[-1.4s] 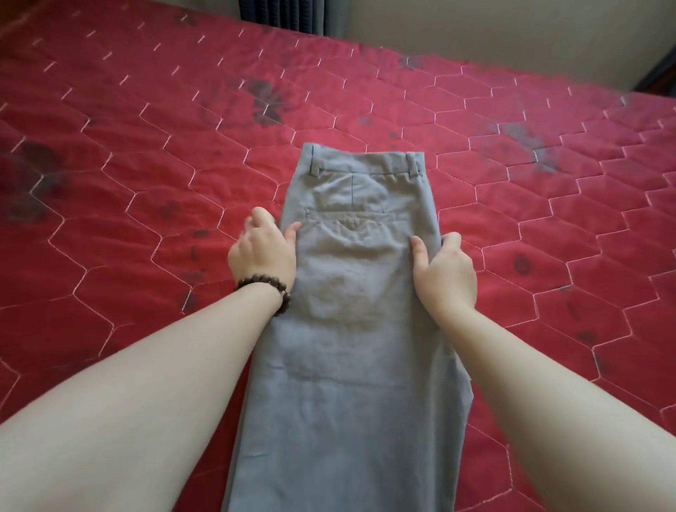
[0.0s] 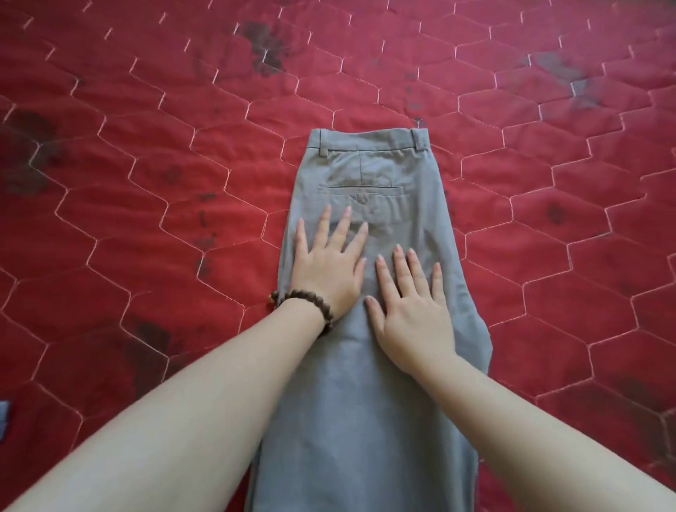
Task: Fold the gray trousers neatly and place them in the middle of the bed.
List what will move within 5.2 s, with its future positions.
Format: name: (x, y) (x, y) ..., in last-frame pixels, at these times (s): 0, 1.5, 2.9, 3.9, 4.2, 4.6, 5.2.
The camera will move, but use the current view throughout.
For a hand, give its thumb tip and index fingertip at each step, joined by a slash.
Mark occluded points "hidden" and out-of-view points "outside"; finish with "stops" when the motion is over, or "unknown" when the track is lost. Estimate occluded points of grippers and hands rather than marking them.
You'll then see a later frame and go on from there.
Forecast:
gray trousers: (370, 348) (370, 348) (362, 403) (349, 460) (354, 478) (350, 494) (369, 361)
left hand: (364, 257)/(364, 220) outside outside outside outside outside outside
right hand: (371, 294)/(383, 255) outside outside outside outside outside outside

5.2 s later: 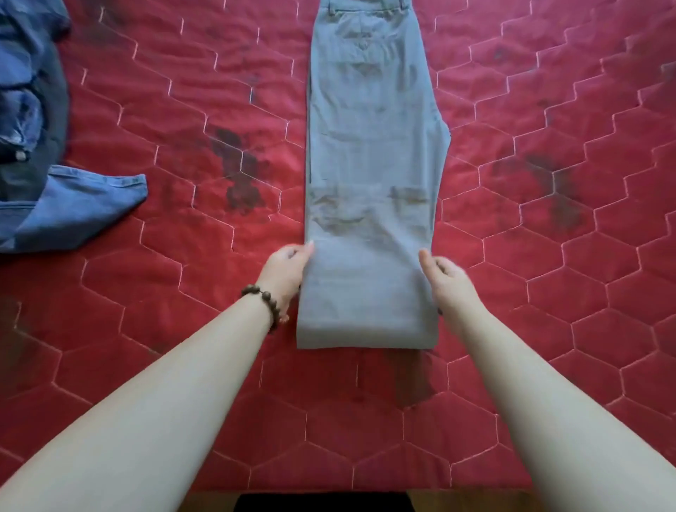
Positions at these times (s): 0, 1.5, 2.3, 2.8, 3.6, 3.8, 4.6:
gray trousers: (372, 179) (368, 161) (369, 217) (366, 208) (371, 197) stops
left hand: (315, 245)/(319, 260) (320, 254)/(330, 259) (334, 231)/(329, 241) (329, 191)/(326, 196) (351, 285)/(335, 249) (362, 320)/(348, 284) (363, 168)/(357, 136)
right hand: (418, 252)/(415, 276) (413, 263)/(411, 269) (409, 232)/(407, 240) (405, 188)/(405, 186) (390, 273)/(403, 245) (370, 318)/(375, 286) (368, 180)/(365, 157)

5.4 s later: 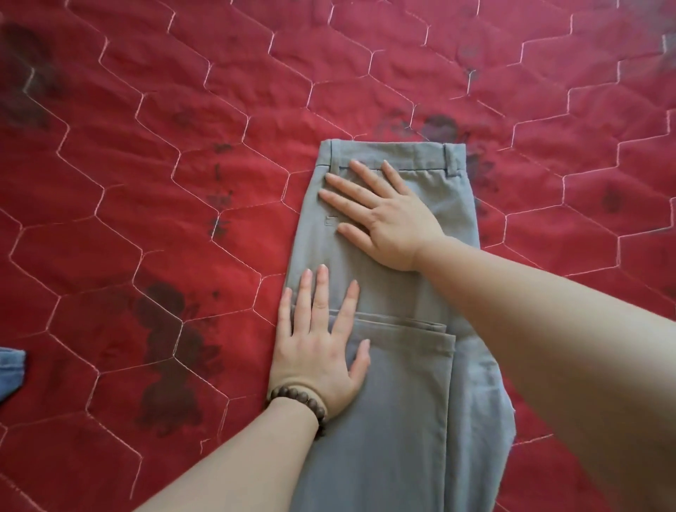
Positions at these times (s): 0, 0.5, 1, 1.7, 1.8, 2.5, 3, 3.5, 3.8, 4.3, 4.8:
gray trousers: (396, 348) (396, 348) (396, 348) (396, 348) (396, 348) (396, 348) (396, 348) (370, 412) (380, 331) (374, 390) (369, 378)
left hand: (360, 338)/(346, 281) (360, 338)/(347, 283) (361, 338)/(348, 284) outside/(320, 469) outside/(260, 488) outside (249, 458)/(311, 443) (277, 481)/(297, 452) (288, 399)/(285, 423) (289, 429)/(288, 437) (295, 348)/(279, 376)
right hand: (339, 226)/(323, 193) (392, 279)/(385, 240) (492, 326)/(506, 287) outside/(375, 469) outside/(414, 496) outside (490, 503)/(430, 464) outside (454, 452)/(444, 448) (448, 465)/(450, 476) (447, 383)/(443, 395)

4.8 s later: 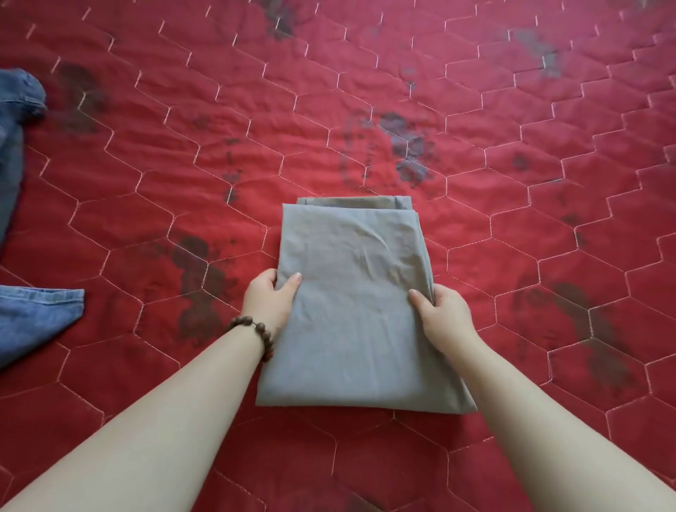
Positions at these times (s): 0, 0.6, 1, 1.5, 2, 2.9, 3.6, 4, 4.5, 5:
gray trousers: (357, 306) (355, 296) (357, 289) (357, 289) (357, 289) (357, 289) (357, 289) (355, 293) (479, 338) (568, 344)
left hand: (298, 272)/(287, 291) (289, 260)/(267, 255) (338, 328)/(335, 300) (338, 329)/(316, 276) (336, 329)/(317, 278) (335, 329)/(316, 277) (337, 328)/(316, 276) (322, 314)/(315, 279) (462, 372)/(436, 324) (564, 386)/(534, 330)
right hand: (413, 288)/(412, 300) (416, 274)/(421, 284) (348, 326)/(347, 297) (390, 315)/(397, 287) (332, 230)/(326, 203) (333, 303)/(329, 270) (387, 345)/(389, 307) (391, 329)/(399, 302) (525, 380)/(524, 353) (625, 396)/(622, 359)

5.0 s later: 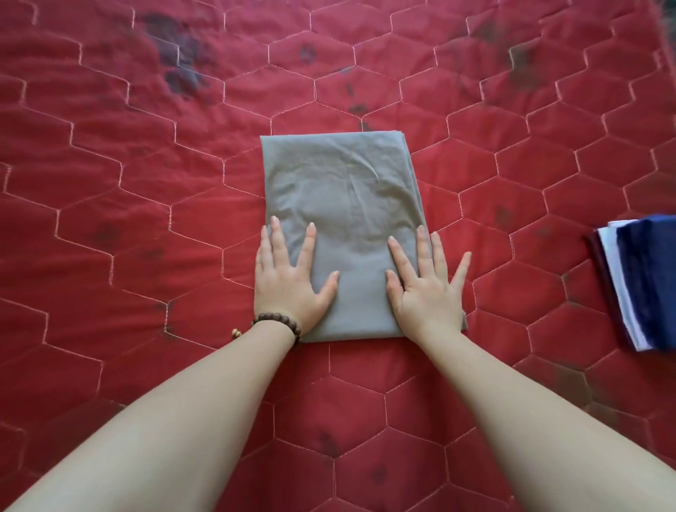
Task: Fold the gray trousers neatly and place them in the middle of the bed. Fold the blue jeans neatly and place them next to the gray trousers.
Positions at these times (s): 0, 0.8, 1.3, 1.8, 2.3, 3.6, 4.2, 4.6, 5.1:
gray trousers: (351, 234) (108, 326) stops
right hand: (390, 271)/(395, 238) outside unknown

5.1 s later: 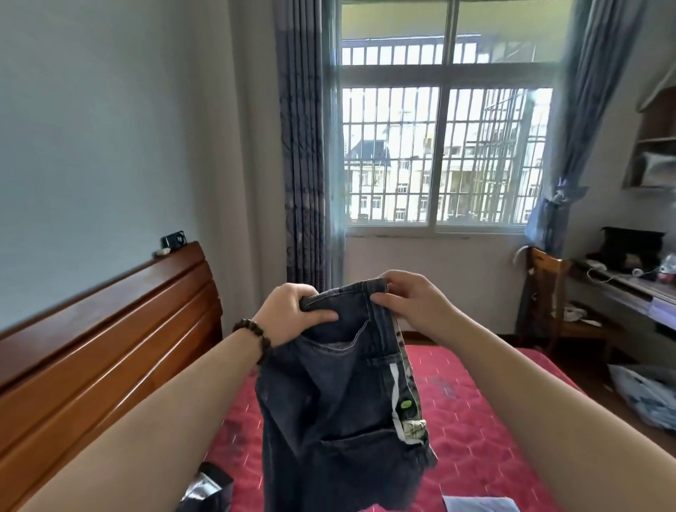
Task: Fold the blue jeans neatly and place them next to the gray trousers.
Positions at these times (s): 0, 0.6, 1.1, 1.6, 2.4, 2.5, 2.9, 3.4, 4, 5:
blue jeans: (338, 401) (340, 403) (329, 398) (319, 384) (342, 376) (349, 380) (346, 355) (343, 351) (337, 343) (331, 347)
left hand: (335, 315)/(323, 311) (329, 294)/(330, 278) (313, 267)/(314, 268) (260, 247)/(261, 246) (226, 271)/(230, 269) (236, 274)/(236, 281) (337, 246)/(339, 260) (315, 243)/(318, 241) (289, 233)/(293, 230) (250, 191)/(250, 192)
right hand: (373, 298)/(371, 296) (348, 320)/(355, 320) (376, 355)/(373, 312) (411, 344)/(420, 340) (447, 258)/(444, 254) (442, 262)/(445, 262) (365, 241)/(348, 256) (393, 245)/(416, 216) (367, 230)/(371, 216) (410, 386)/(405, 374)

